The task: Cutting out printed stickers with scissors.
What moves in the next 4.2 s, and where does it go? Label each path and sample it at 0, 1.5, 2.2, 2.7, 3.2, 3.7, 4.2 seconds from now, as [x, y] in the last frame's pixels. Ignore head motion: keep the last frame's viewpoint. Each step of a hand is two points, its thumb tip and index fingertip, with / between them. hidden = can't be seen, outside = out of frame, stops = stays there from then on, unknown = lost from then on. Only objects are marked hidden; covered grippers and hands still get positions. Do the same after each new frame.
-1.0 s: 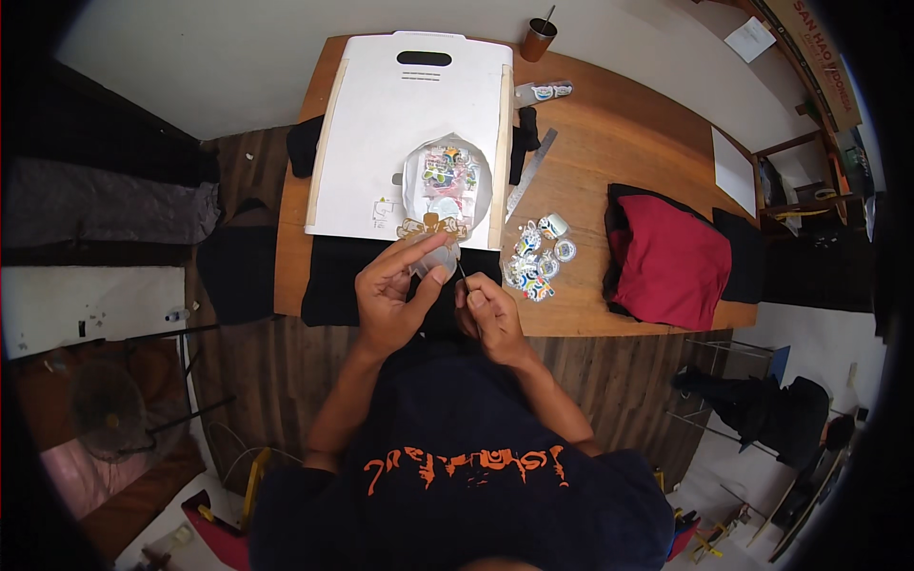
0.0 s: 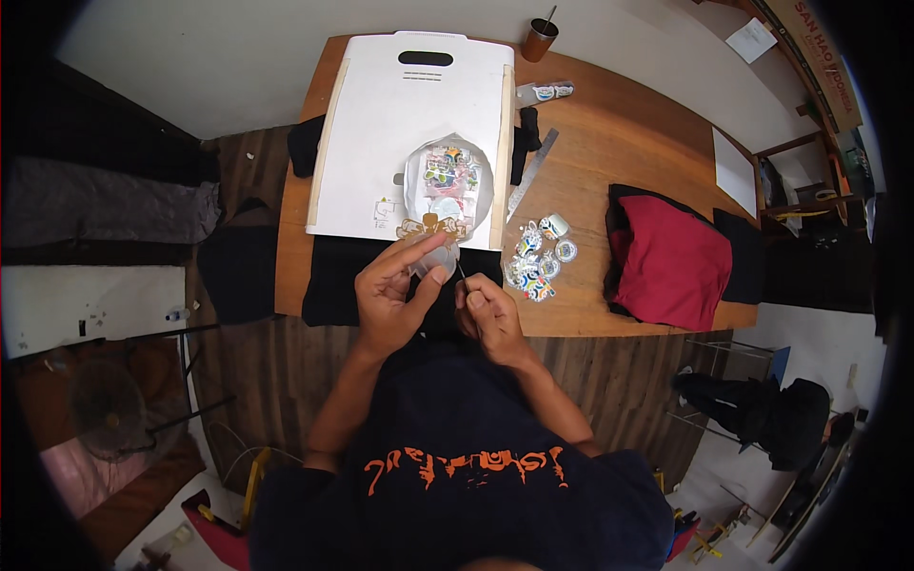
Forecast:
black thread snip scissors: hidden [466, 282] [476, 281] [467, 268] [447, 266] [454, 267] [482, 243]
translucent sticker with gold print: [433, 240] [433, 240] [429, 237] [415, 234] [404, 239] [403, 242] [412, 247]
left hand: [437, 266]/[435, 227] [438, 265]/[436, 225] [431, 262]/[431, 225] [420, 254]/[421, 225] [405, 254]/[411, 222] [407, 255]/[412, 235] [419, 260]/[416, 250]

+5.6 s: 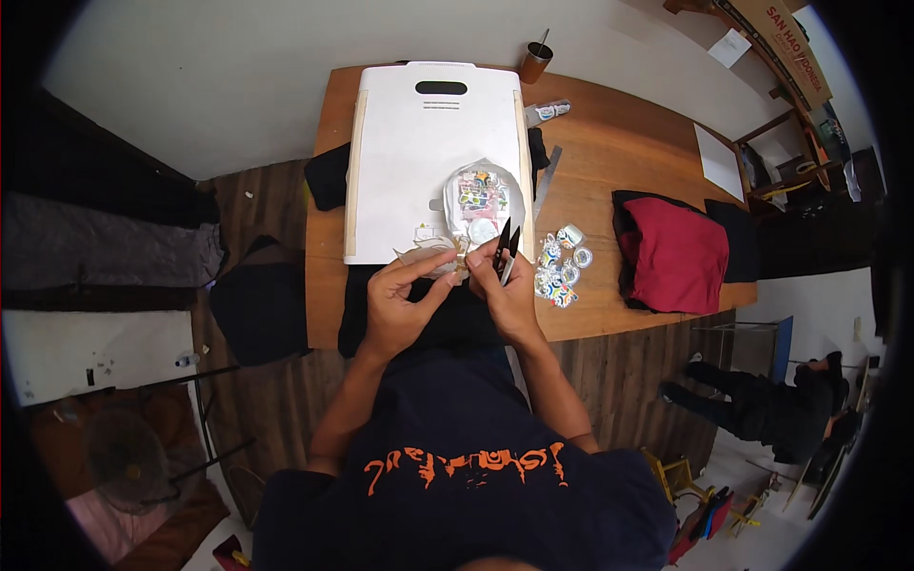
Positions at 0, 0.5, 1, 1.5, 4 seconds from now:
black thread snip scissors: [506, 254] [486, 276] [464, 294] stops
left hand: [445, 277]/[446, 248] [439, 268]/[434, 236] [429, 263]/[416, 232] [433, 264]/[420, 232] [443, 262]/[432, 229]
right hand: [468, 250]/[466, 257] [486, 275]/[460, 276] [465, 293]/[444, 303] [468, 292]/[446, 304] [472, 292]/[452, 303]

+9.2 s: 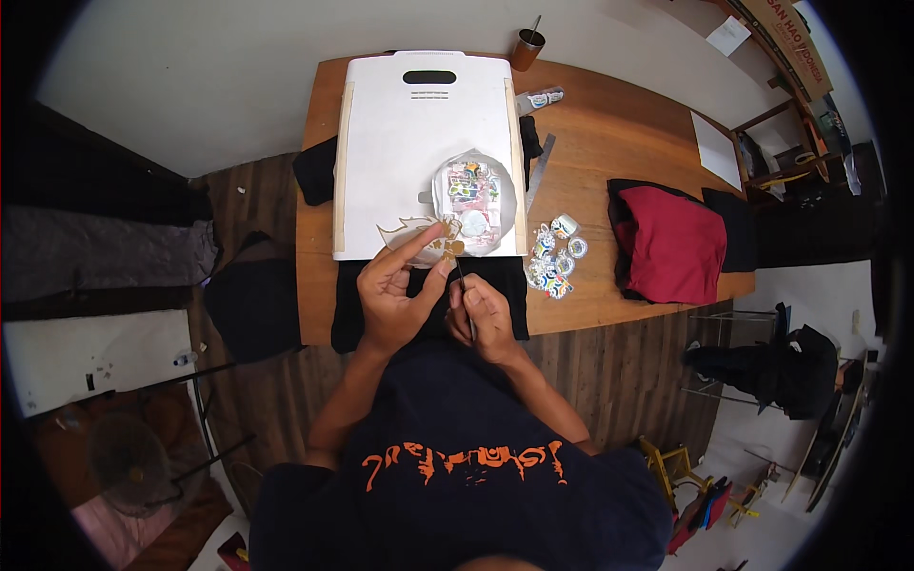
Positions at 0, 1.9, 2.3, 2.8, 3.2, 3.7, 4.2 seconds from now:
translucent sticker with gold print: [426, 240] [426, 232] [427, 232] [436, 227] [438, 228] [443, 230] [444, 232]

